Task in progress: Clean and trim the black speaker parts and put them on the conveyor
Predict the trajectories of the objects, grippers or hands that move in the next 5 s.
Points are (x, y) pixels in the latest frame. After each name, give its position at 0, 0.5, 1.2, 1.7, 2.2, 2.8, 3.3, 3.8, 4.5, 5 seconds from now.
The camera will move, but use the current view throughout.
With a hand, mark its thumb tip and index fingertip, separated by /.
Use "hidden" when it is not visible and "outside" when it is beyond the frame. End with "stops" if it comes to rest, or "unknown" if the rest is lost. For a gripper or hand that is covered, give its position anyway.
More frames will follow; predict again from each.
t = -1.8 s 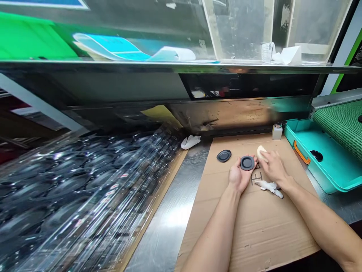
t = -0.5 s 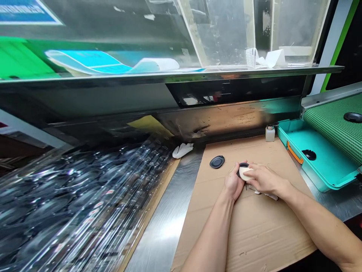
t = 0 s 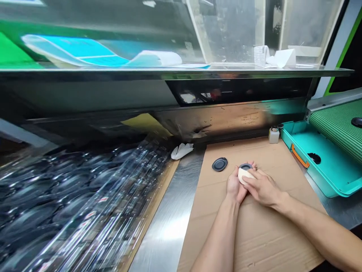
black oval speaker part: (245, 169) (244, 169) (256, 170) (253, 169) (249, 173) hidden hidden (216, 210) stops
black oval speaker part: (357, 122) (357, 122) (357, 122) (357, 122) (357, 122) (357, 122) (357, 122) (275, 153) (250, 165) (250, 170)
cream half-round sponge: (244, 176) (265, 166) (269, 168) (267, 167) (271, 163) (298, 158) (298, 156) (298, 155) (247, 181) (248, 169)
left hand: (240, 165)/(248, 162) (237, 165)/(245, 158) (259, 170)/(245, 156) (250, 163)/(254, 164) (247, 163)/(249, 168) unknown
right hand: (250, 179)/(245, 174) (264, 166)/(264, 160) (264, 168)/(263, 160) (262, 166)/(262, 159) (268, 163)/(266, 158) (265, 165)/(266, 162) unknown

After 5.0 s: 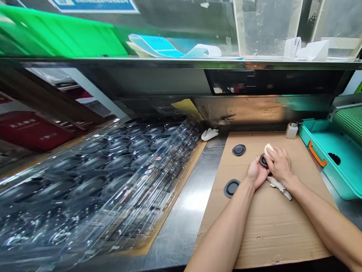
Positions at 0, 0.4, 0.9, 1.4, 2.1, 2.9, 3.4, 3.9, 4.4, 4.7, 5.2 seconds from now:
cream half-round sponge: (269, 150) (266, 160) (278, 161) (273, 160) (275, 155) (299, 161) stops
white cloth-wrapped trimming blade: (279, 187) (279, 187) (279, 187) (279, 187) (279, 187) (271, 166) (270, 167) (269, 168) (268, 170) (268, 163) (271, 163)
left hand: (261, 154)/(269, 152) (259, 154)/(267, 154) (260, 153)/(267, 153) (262, 155)/(269, 156) (260, 155)/(269, 153) (253, 153)/(261, 151) (262, 156)/(270, 154) (264, 156)/(269, 156) (264, 155)/(271, 153) (261, 155)/(269, 153) (265, 155)/(271, 156)
right hand: (265, 161)/(264, 153) (263, 164)/(260, 157) (271, 163)/(267, 156) (269, 160)/(268, 156) (266, 159)/(267, 157) (272, 169)/(272, 168) (267, 166)/(265, 167) (268, 158)/(268, 160) (267, 168)/(266, 167) (269, 161)/(269, 162) (271, 156)/(272, 158)

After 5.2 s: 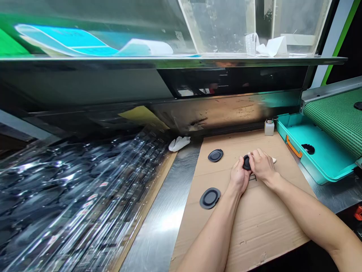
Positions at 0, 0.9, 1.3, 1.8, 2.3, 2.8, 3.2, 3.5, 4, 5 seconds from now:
black oval speaker part: (247, 162) (244, 163) (243, 164) (250, 170) (252, 170) (251, 170) (238, 165) (235, 164) (245, 162) (245, 163)
white cloth-wrapped trimming blade: (250, 162) (256, 160) (256, 157) (251, 159) (253, 160) (252, 160) (260, 157) (258, 156) (251, 161) (245, 168)
left hand: (243, 154)/(249, 155) (236, 154)/(245, 152) (238, 156)/(250, 158) (243, 153)/(257, 168) (245, 154)/(257, 170) (244, 154)/(256, 170) (231, 157)/(246, 158) (231, 160)/(242, 156) (239, 156)/(248, 152) (238, 156)/(247, 155)
right hand: (250, 155)/(251, 157) (255, 151)/(255, 153) (253, 155)/(252, 157) (253, 162)/(253, 165) (252, 162)/(253, 165) (253, 163)/(254, 166) (256, 156)/(256, 159) (255, 154)/(254, 155) (247, 160)/(247, 161) (249, 169)/(248, 172)

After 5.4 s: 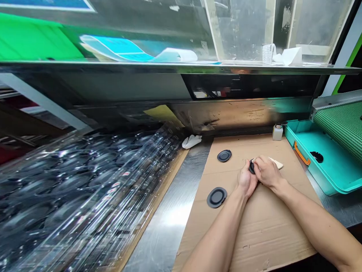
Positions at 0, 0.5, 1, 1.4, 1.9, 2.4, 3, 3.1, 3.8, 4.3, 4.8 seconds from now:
black oval speaker part: (253, 167) (252, 165) (252, 163) (257, 167) (247, 163) (250, 164) (249, 164) (249, 163) (244, 161) (253, 162) (256, 166)
cream half-round sponge: (277, 164) (277, 164) (277, 164) (277, 164) (277, 164) (258, 157) (264, 154) (272, 154) stops
white cloth-wrapped trimming blade: (254, 171) (255, 171) (253, 174) (257, 158) (261, 189) (267, 180) stops
left hand: (248, 160)/(256, 158) (246, 160)/(254, 157) (247, 159)/(255, 156) (250, 160)/(258, 158) (240, 159)/(249, 156) (244, 160)/(249, 156) (243, 158)/(250, 154) (242, 158)/(250, 154) (235, 157)/(251, 154) (258, 162)/(253, 152) (265, 171)/(248, 150)
right hand: (255, 165)/(252, 167) (256, 170)/(254, 171) (250, 173)/(248, 174) (259, 160)/(258, 162) (253, 181)/(256, 187) (256, 165)/(257, 159) (261, 160)/(261, 158) (268, 157)/(268, 155) stops

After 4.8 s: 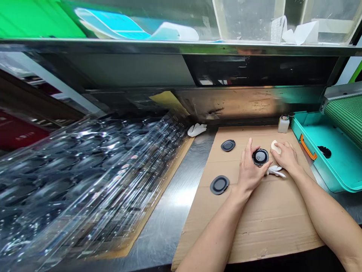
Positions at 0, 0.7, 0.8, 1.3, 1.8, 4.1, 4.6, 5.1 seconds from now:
black oval speaker part: (260, 157) (200, 205) (218, 218) (224, 193) (229, 146) stops
black oval speaker part: outside outside outside outside outside (305, 144) (257, 156) (254, 154)
cream half-round sponge: (275, 147) (279, 150) (280, 150) (283, 150) (285, 150) hidden (270, 146) (251, 157)
left hand: (268, 162)/(253, 141) (209, 193)/(204, 193) (226, 207)/(217, 199) (234, 198)/(233, 177) (236, 150)/(228, 141) (311, 144)/(301, 134) (252, 150)/(256, 148) (250, 150)/(258, 148)

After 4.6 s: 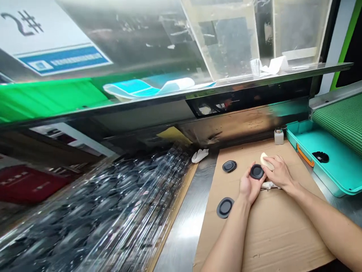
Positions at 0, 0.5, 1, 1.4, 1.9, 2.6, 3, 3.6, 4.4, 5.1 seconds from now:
black oval speaker part: (257, 172) (255, 169) (255, 170) (252, 170) (255, 172) (258, 172) (255, 172) (251, 173) (262, 180) (259, 177)
cream half-round sponge: (266, 161) (252, 174) (272, 157) (273, 162) (262, 176) (259, 161) (273, 162) (273, 161) (273, 161) hidden
white cloth-wrapped trimming blade: (270, 185) (270, 185) (270, 185) (270, 185) (270, 185) (270, 185) (270, 185) (262, 167) (264, 172) (268, 169)
left hand: (252, 167)/(255, 164) (250, 167)/(257, 164) (247, 166)/(256, 165) (247, 166)/(254, 163) (249, 167)/(257, 165) (251, 167)/(257, 165) (247, 168)/(255, 163) (242, 166)/(256, 166) (255, 165)/(264, 179) (251, 165)/(265, 172)
right hand: (264, 167)/(263, 161) (255, 174)/(253, 169) (270, 160)/(271, 153) (269, 168)/(271, 158) (260, 176)/(256, 173) (257, 168)/(258, 160) (272, 161)/(274, 157) (263, 167)/(262, 170) (263, 173)/(266, 177) (266, 166)/(268, 172)

